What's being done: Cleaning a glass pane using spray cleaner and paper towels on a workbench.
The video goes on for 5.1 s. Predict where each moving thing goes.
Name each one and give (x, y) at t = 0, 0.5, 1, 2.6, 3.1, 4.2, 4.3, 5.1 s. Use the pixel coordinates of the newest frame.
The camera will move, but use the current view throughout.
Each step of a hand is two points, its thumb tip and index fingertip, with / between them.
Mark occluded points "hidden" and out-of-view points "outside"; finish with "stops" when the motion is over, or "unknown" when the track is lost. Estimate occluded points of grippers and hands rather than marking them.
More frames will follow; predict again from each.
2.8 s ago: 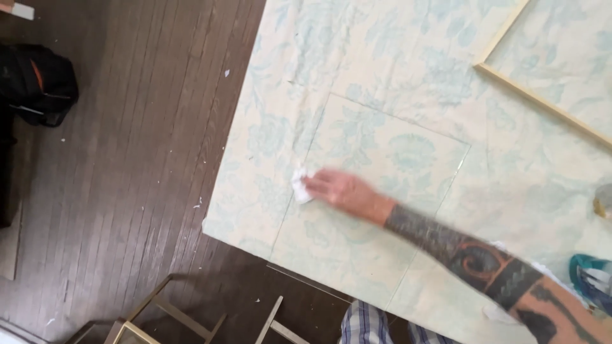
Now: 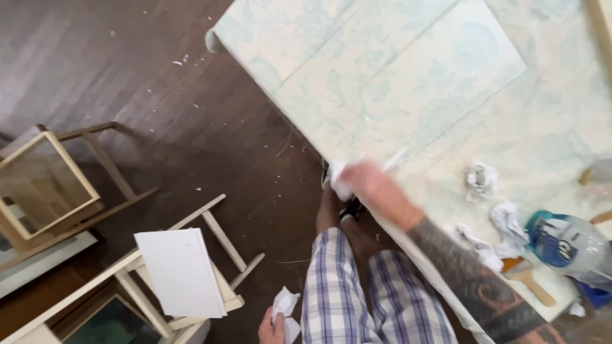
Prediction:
crumpled white paper towel wad: (339, 179) (383, 153) (346, 252) (377, 93) (355, 104) (325, 71) (275, 109) (388, 29)
folded white paper towel: (285, 311) (290, 322) (286, 316) (281, 312) (274, 302) (309, 160) (298, 164) (302, 164)
left hand: (281, 319)/(277, 311) (284, 323)/(280, 316) (282, 321)/(280, 314) (273, 317)/(274, 310) (268, 307)/(264, 303) (304, 158)/(300, 170) (304, 156)/(307, 155) (298, 165)/(301, 167)
right hand: (360, 173)/(358, 168) (378, 169)/(367, 169) (349, 246)/(342, 242) (382, 112)/(381, 100) (370, 118)/(362, 110) (324, 84)/(318, 75) (283, 134)/(271, 124) (386, 41)/(379, 38)

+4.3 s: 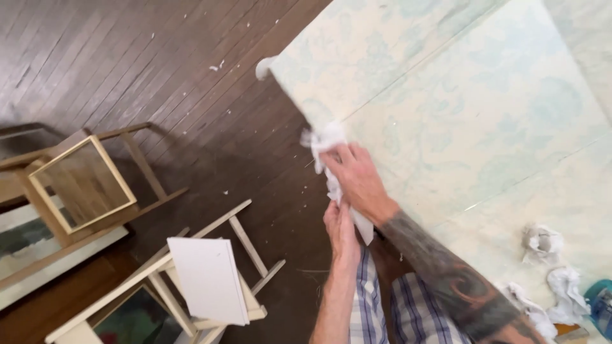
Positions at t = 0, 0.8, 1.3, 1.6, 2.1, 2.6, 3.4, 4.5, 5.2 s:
clear glass pane: (469, 119) (462, 132) (474, 132) (455, 131) (470, 138) (504, 133) (478, 132) (468, 137) (458, 136)
crumpled white paper towel wad: (325, 141) (459, 69) (357, 120) (540, 71) (564, 48) (522, 49) (356, 109) (469, 76) (408, 63)
folded white paper towel: (344, 199) (347, 197) (332, 203) (346, 204) (356, 209) (356, 216) (360, 221) (355, 218) (350, 215)
left hand: (352, 193)/(353, 188) (344, 199)/(344, 198) (326, 204)/(323, 201) (340, 205)/(337, 199) (349, 206)/(350, 198) (337, 213)/(346, 202) (348, 212)/(346, 210) (344, 206)/(342, 203) (340, 204)/(340, 204)
right hand: (331, 167)/(320, 156) (455, 82)/(447, 77) (348, 129)/(365, 119) (551, 86)/(544, 62) (560, 51)/(562, 37) (513, 58)/(522, 45) (345, 128)/(342, 121) (459, 90)/(459, 77) (390, 95)/(380, 79)

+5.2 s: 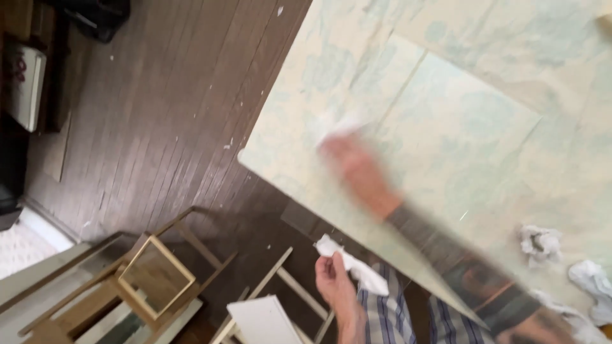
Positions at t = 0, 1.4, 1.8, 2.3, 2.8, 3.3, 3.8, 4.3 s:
clear glass pane: (411, 170) (397, 171) (391, 171) (389, 174) (397, 174) (395, 169) (404, 163) (403, 166)
crumpled white paper towel wad: (339, 129) (384, 204) (409, 211) (509, 121) (456, 196) (453, 180) (500, 105) (359, 132)
folded white paper towel: (348, 262) (341, 264) (336, 266) (331, 268) (330, 271) (326, 270) (328, 271) (332, 266)
left hand: (336, 255)/(337, 254) (331, 257)/(328, 250) (331, 260)/(326, 253) (336, 269)/(326, 258) (332, 272)/(324, 257) (329, 270)/(317, 254) (316, 271)/(324, 260) (334, 269)/(327, 254)
right hand: (334, 159)/(322, 149) (396, 225)/(379, 216) (412, 244)/(401, 227) (509, 151)/(497, 135) (451, 219)/(446, 204) (450, 201)/(437, 192) (501, 133)/(485, 113) (359, 161)/(348, 154)

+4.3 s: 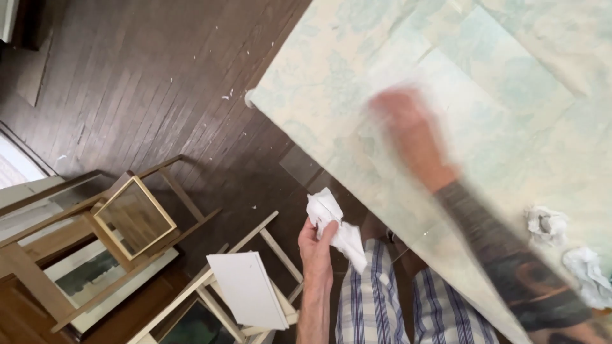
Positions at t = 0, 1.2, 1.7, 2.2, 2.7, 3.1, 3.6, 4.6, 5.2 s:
clear glass pane: (426, 129) (410, 123) (414, 127) (418, 120) (412, 124) (415, 127) (403, 126) (411, 115) (426, 116)
crumpled white paper towel wad: (392, 81) (314, 170) (283, 166) (339, 103) (345, 144) (323, 124) (300, 167) outside (550, 5)
folded white paper towel: (334, 222) (320, 224) (322, 227) (324, 219) (320, 222) (318, 221) (316, 227) (331, 225) (332, 229)
left hand: (336, 224)/(329, 210) (321, 226)/(315, 209) (319, 222)/(298, 220) (318, 222)/(302, 224) (317, 228)/(302, 229) (312, 226)/(298, 227) (309, 229)/(295, 227) (322, 217)/(314, 210) (326, 226)/(320, 223)
right hand: (385, 114)/(375, 104) (325, 195)/(312, 188) (300, 200)/(283, 186) (325, 133)/(323, 121) (346, 164)/(337, 155) (319, 148)/(308, 135) (302, 194)/(297, 202) outside outside

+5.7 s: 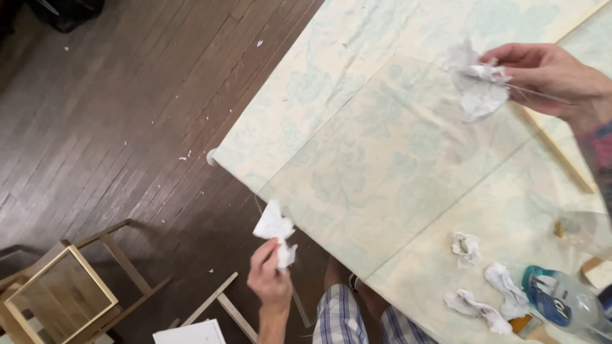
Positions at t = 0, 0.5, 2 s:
clear glass pane: (392, 167) (388, 187) (358, 193)
crumpled white paper towel wad: (476, 84) (452, 116) (493, 335)
folded white paper towel: (276, 231) (296, 237) (303, 254)
left hand: (285, 251)/(279, 248) (306, 258)/(306, 257) (303, 274)/(290, 250)
right hand: (496, 75)/(485, 65) (469, 115)/(474, 104) outside

